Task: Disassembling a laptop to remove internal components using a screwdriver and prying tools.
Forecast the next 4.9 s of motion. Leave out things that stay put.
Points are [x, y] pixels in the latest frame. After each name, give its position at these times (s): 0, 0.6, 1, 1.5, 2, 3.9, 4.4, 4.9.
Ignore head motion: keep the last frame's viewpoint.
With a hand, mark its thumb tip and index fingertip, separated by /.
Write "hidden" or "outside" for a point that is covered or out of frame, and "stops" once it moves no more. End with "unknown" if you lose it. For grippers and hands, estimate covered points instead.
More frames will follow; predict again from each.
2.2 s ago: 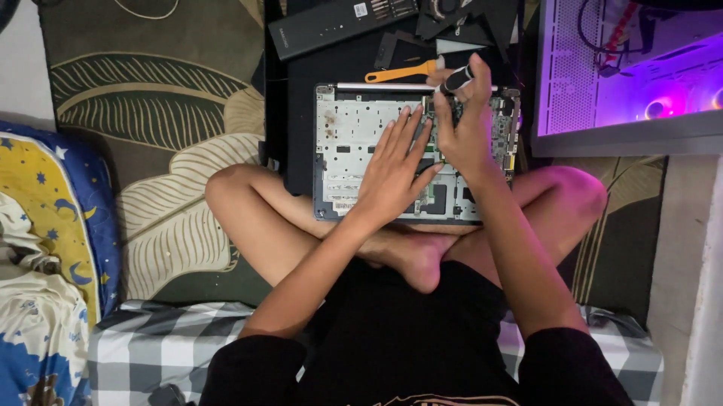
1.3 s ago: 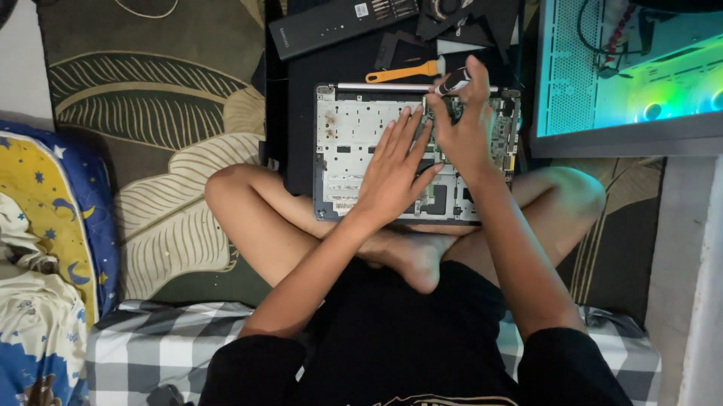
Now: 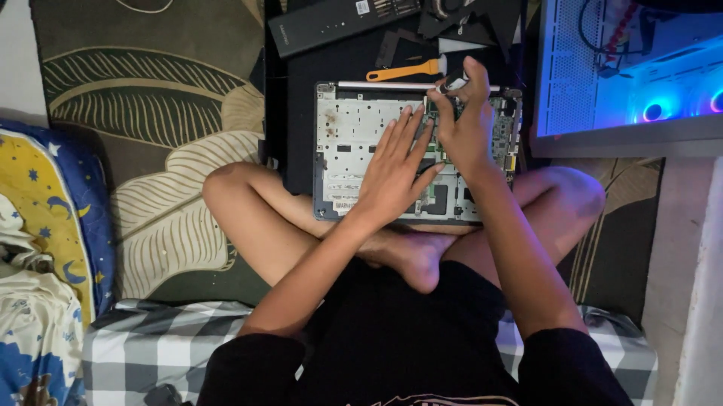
black and white screwdriver: [454, 82] [452, 80] [448, 81] [448, 82] [447, 83] [522, 203] [524, 211] [623, 157]
left hand: [441, 165]/[428, 124] [440, 166]/[428, 121] [413, 126]/[414, 114] [323, 19]/[322, 18] [320, 20]/[317, 20] [425, 180]/[427, 152] [432, 183]/[430, 158] [487, 172]/[494, 151]
right hand: [436, 93]/[471, 61] [439, 90]/[471, 58] [433, 90]/[463, 61] [430, 90]/[461, 62] [427, 92]/[461, 62] [558, 208]/[557, 191] [470, 194]/[588, 237] [573, 151]/[694, 163]

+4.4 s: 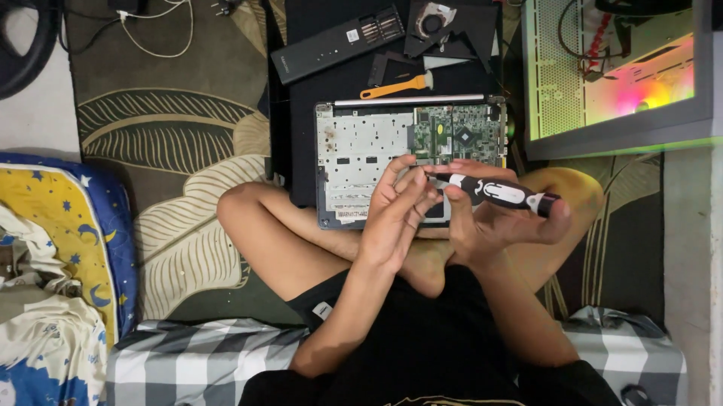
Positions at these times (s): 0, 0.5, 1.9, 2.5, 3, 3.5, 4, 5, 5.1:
black and white screwdriver: [495, 191] [594, 142] [537, 88] [532, 89] [536, 87] [528, 92] [529, 94] [472, 150] [469, 147]
left hand: [419, 180]/[416, 159] [470, 167]/[475, 149] [501, 182]/[503, 139] [501, 181]/[502, 141] [500, 181]/[501, 143] [500, 181]/[502, 141] [500, 182]/[500, 144] [488, 151]/[465, 176] [480, 146]/[472, 165]
right hand: [450, 185]/[545, 202] [551, 143]/[658, 139] [517, 107]/[560, 66] [503, 101]/[554, 67] [519, 103]/[563, 66] [515, 106]/[551, 70] [513, 105]/[552, 76] [478, 176]/[486, 156] [501, 184]/[506, 165]

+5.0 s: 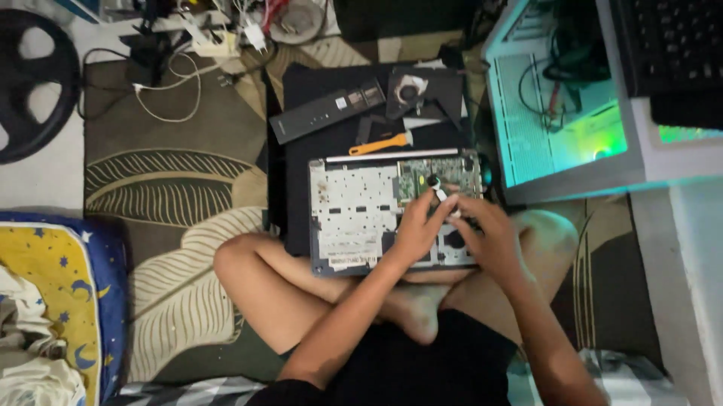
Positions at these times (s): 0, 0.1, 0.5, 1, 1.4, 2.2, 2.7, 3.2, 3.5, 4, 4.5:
black and white screwdriver: [442, 195] [438, 193] [383, 192] [354, 189] [353, 194] [345, 198] [338, 189] stops
orange-handled brush: [381, 144] [381, 144] [381, 144] [381, 144] [381, 144] [381, 144] [367, 138] [380, 125] [430, 171] [447, 165] [454, 161]
left hand: [454, 196]/[437, 218] [446, 192]/[442, 209] [397, 193]/[393, 193] [367, 186]/[354, 201] [366, 185]/[354, 203] [343, 188]/[351, 194] [330, 181]/[342, 187] [334, 184]/[343, 189] stops
right hand: [451, 218]/[455, 200] [472, 224]/[473, 207] [572, 236]/[568, 225] [582, 224]/[577, 218] [588, 223]/[585, 221] [518, 228]/[522, 232] [378, 134]/[376, 127] [389, 134]/[396, 133] [425, 181]/[434, 176] [434, 169]/[447, 175] [444, 171]/[453, 171]

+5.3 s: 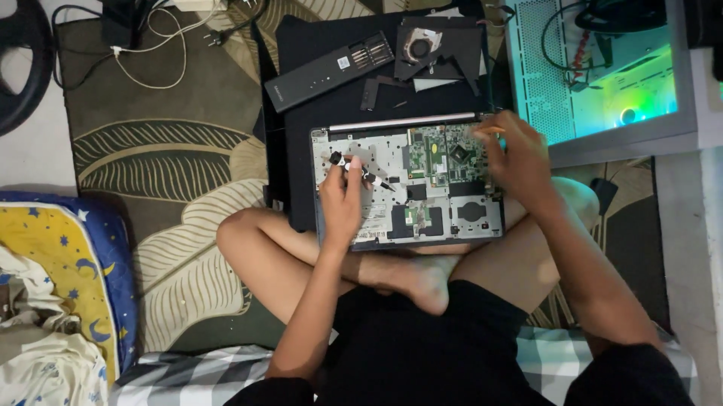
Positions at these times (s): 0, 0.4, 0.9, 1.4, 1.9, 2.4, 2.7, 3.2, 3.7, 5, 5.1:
black and white screwdriver: [359, 170] [360, 171] [362, 172] [360, 172] [364, 172] [365, 170] [363, 171] [370, 169] [382, 171] [373, 175] [373, 175]
orange-handled brush: [490, 131] [432, 146] [440, 116] [517, 115] [524, 129] [433, 111] stops
angled black plastic bracket: [451, 60] [451, 60] [451, 60] [451, 60] [451, 60] [451, 60] [451, 60] [479, 37] [536, 137] hidden hidden
left hand: [355, 162]/[366, 172] [355, 163]/[366, 170] [357, 162]/[367, 170] [360, 162]/[366, 177] [362, 162]/[371, 176] [363, 166]/[368, 177] [359, 165]/[360, 161] [376, 170]/[362, 168] [381, 163]/[370, 147] [305, 250]/[320, 236] [305, 249]/[320, 237]
right hand: [471, 137]/[477, 141] [427, 149]/[432, 151] [432, 122]/[438, 130] [499, 118]/[504, 120] [511, 128]/[522, 128] [454, 106]/[450, 102] [466, 80]/[475, 59] [497, 68]/[507, 61] [550, 173]/[534, 164] [340, 265]/[341, 255] [341, 263]/[343, 254]

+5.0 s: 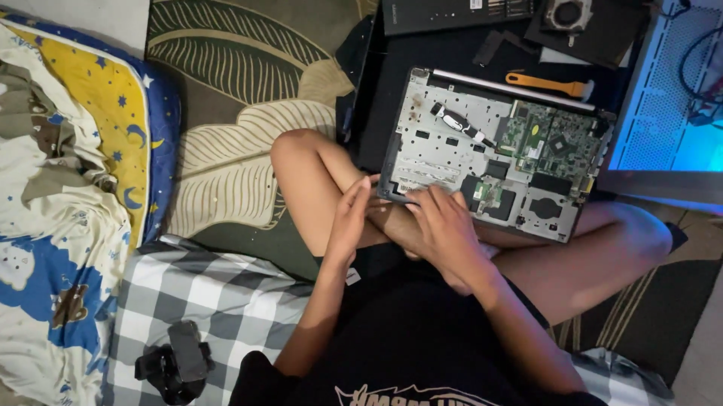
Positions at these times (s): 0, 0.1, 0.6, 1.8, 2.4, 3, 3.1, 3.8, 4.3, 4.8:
left hand: [368, 181]/[382, 174] [366, 181]/[381, 175] [377, 177]/[388, 175] [383, 183]/[388, 189] [394, 185]/[396, 195] [396, 186]/[396, 196] [395, 186]/[395, 197] [401, 186]/[402, 197] [400, 186]/[401, 197] [395, 188]/[396, 198]
right hand: [405, 206]/[407, 197] [406, 204]/[409, 197] [404, 202]/[411, 195] [574, 275]/[576, 270] [621, 229]/[619, 224] [604, 221]/[607, 218] [599, 221]/[600, 220] [571, 223]/[566, 229] [565, 222]/[562, 225] [570, 223]/[567, 221]

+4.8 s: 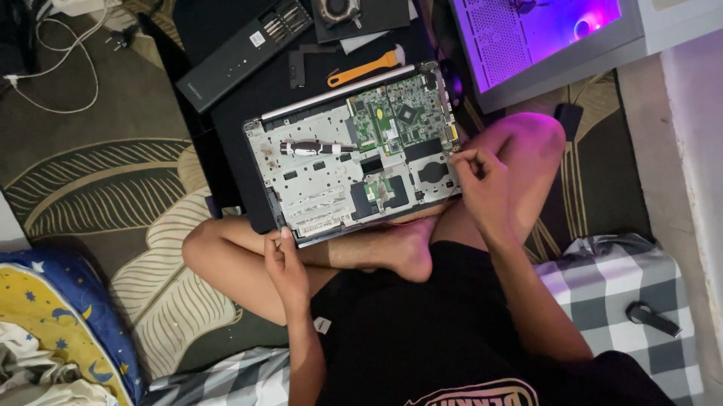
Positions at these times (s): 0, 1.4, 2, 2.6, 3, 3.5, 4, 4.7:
left hand: [287, 229]/[294, 237] [288, 230]/[295, 237] [286, 231]/[294, 237] [282, 224]/[289, 215] [305, 228]/[308, 222] [305, 228]/[306, 224] [309, 234]/[314, 231] [272, 244]/[308, 227]
right hand: [453, 163]/[449, 163] [459, 154]/[453, 150] [457, 157]/[452, 156] [410, 206]/[413, 211] [414, 200]/[420, 194] [386, 139]/[393, 134] [383, 155]/[383, 147] [355, 117]/[358, 115]

